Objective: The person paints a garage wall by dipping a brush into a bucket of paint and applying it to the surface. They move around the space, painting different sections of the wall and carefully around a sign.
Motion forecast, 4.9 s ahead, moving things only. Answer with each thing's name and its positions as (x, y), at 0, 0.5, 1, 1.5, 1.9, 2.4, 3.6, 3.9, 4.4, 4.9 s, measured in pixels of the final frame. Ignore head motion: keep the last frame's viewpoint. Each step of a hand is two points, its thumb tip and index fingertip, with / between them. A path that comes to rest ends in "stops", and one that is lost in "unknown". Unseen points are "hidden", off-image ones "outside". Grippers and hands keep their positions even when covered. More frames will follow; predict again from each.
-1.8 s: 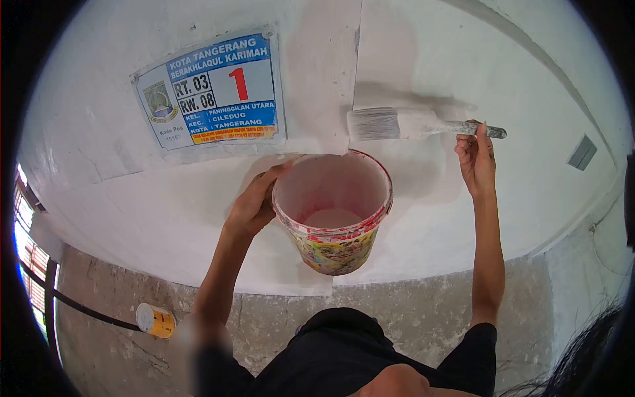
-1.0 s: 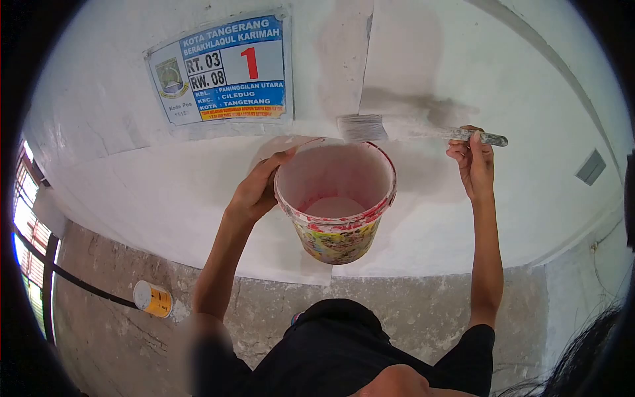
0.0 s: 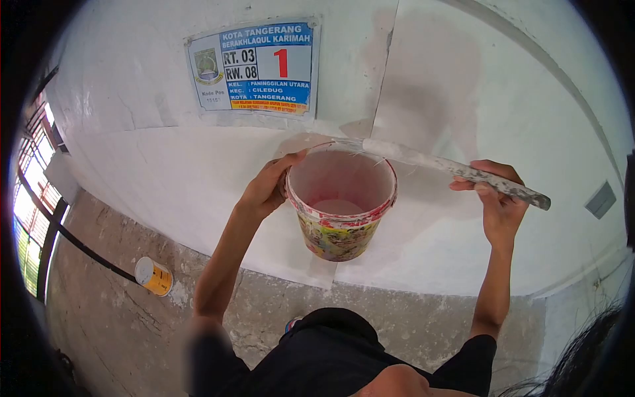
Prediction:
small paint bucket with red rim: (340, 199) (338, 196) (316, 192) (314, 221) (325, 270) (380, 262) (407, 240) stops
paint-covered paintbrush: (442, 166) (434, 85) (341, 170) (349, 256) (365, 286) (446, 268) (536, 93) (542, 117) (506, 136) (516, 139)
left hand: (298, 153)/(310, 161) (298, 144)/(315, 149) (283, 141)/(301, 150) (284, 192)/(295, 191) (300, 267)/(300, 256) (357, 267)/(349, 256) (384, 241)/(379, 230) stops
right hand: (482, 178)/(479, 160) (449, 87)/(447, 68) (343, 224)/(343, 206) (344, 289)/(356, 264) (389, 294)/(386, 292) (464, 277)/(463, 271) (551, 93)/(548, 88) (552, 144)/(557, 125) (512, 144)/(511, 136) (511, 179)/(521, 163)

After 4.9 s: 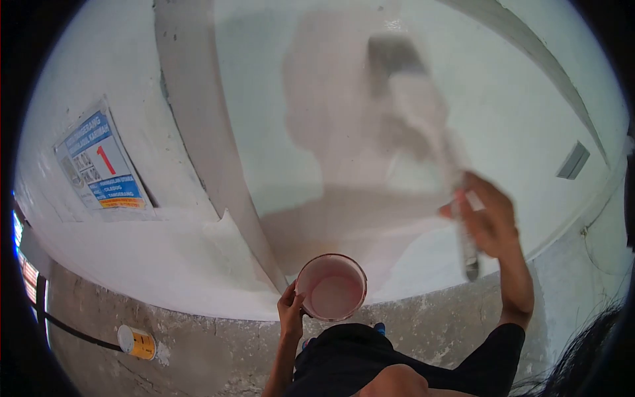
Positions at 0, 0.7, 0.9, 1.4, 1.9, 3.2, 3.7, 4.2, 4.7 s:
small paint bucket with red rim: (331, 287) (342, 291) (340, 294) (339, 292) (348, 293) (355, 296) (348, 295) (324, 287) (315, 290)
paint-covered paintbrush: (443, 147) (445, 193) (490, 119) (435, 192) (457, 200) (420, 271) (522, 164) (356, 308) (340, 310)
left hand: (303, 295)/(299, 280) (313, 295)/(311, 281) (312, 299)/(309, 285) (312, 297)/(310, 284) (320, 295)/(318, 281) (328, 299)/(324, 285) (320, 300)/(315, 285) (289, 295)/(281, 281) (285, 305)/(274, 289)
right hand: (441, 213)/(455, 187) (459, 215)/(463, 195) (524, 131)/(518, 118) (440, 238)/(448, 225) (471, 226)/(471, 206) (432, 293)/(423, 273) (538, 199)/(540, 182) (380, 326)/(363, 317) (366, 317)/(346, 314)

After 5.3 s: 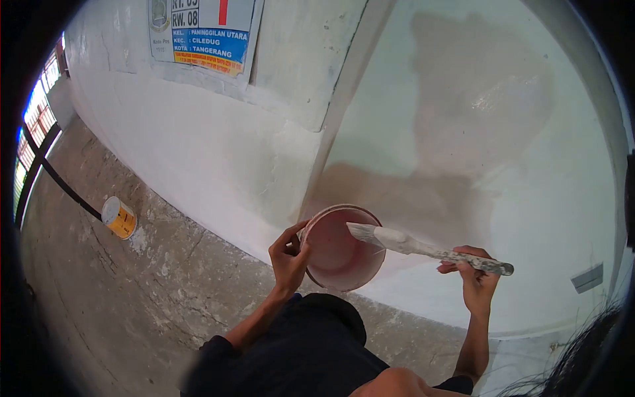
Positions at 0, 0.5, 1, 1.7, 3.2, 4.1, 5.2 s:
small paint bucket with red rim: (343, 247) (354, 247) (353, 240) (357, 232) (348, 241) (281, 329) outside
paint-covered paintbrush: (429, 249) (398, 258) (426, 256) (418, 244) (469, 180) (371, 270) outside
left hand: (306, 243)/(306, 222) (318, 237)/(319, 222) (321, 235)/(319, 220) (326, 234)/(319, 218) (318, 237)/(314, 225) (258, 347)/(247, 334) outside
right hand: (456, 262)/(457, 249) (409, 291)/(407, 267) (432, 288)/(448, 269) (442, 247)/(439, 239) (466, 211)/(477, 184) (390, 278)/(386, 268) outside

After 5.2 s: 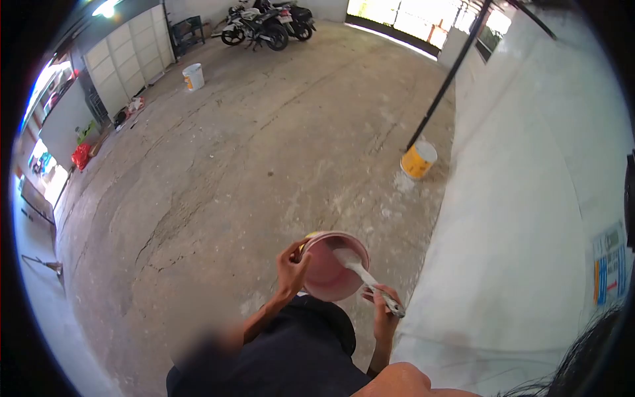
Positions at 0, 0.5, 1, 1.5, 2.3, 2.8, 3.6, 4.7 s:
small paint bucket with red rim: (334, 266) (282, 173) (291, 106) (282, 71) (285, 33) (296, 24) (341, 22) (358, 15)
paint-covered paintbrush: (367, 279) (295, 168) (304, 101) (296, 66) (295, 30) (306, 24) (344, 21) (363, 14)
left hand: (307, 254)/(309, 241) (259, 171)/(258, 163) (277, 107)/(273, 103) (270, 72)/(267, 71) (278, 32)/(276, 31) (289, 23)/(288, 22) (336, 19)/(336, 20) (353, 14)/(352, 13)
right hand: (378, 293)/(375, 286) (301, 173)/(302, 167) (309, 101)/(309, 100) (301, 64)/(300, 66) (298, 30)/(297, 30) (309, 24)/(308, 25) (345, 22)/(345, 22) (366, 14)/(366, 14)

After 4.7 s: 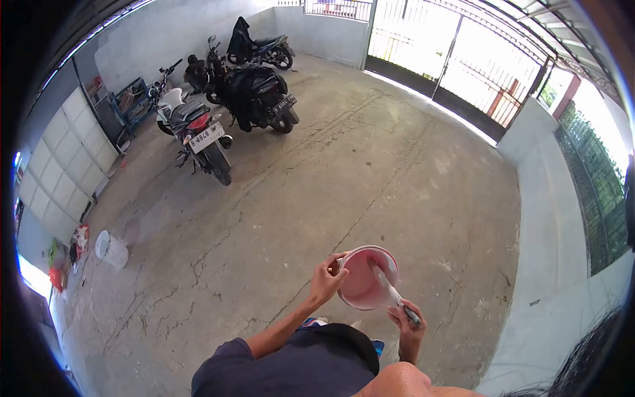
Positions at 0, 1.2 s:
small paint bucket with red rim: (367, 278) (465, 157)
paint-covered paintbrush: (393, 292) (476, 162)
left hand: (345, 271)/(346, 255) (456, 146)/(455, 144)
right hand: (402, 309)/(403, 302) (478, 171)/(479, 170)

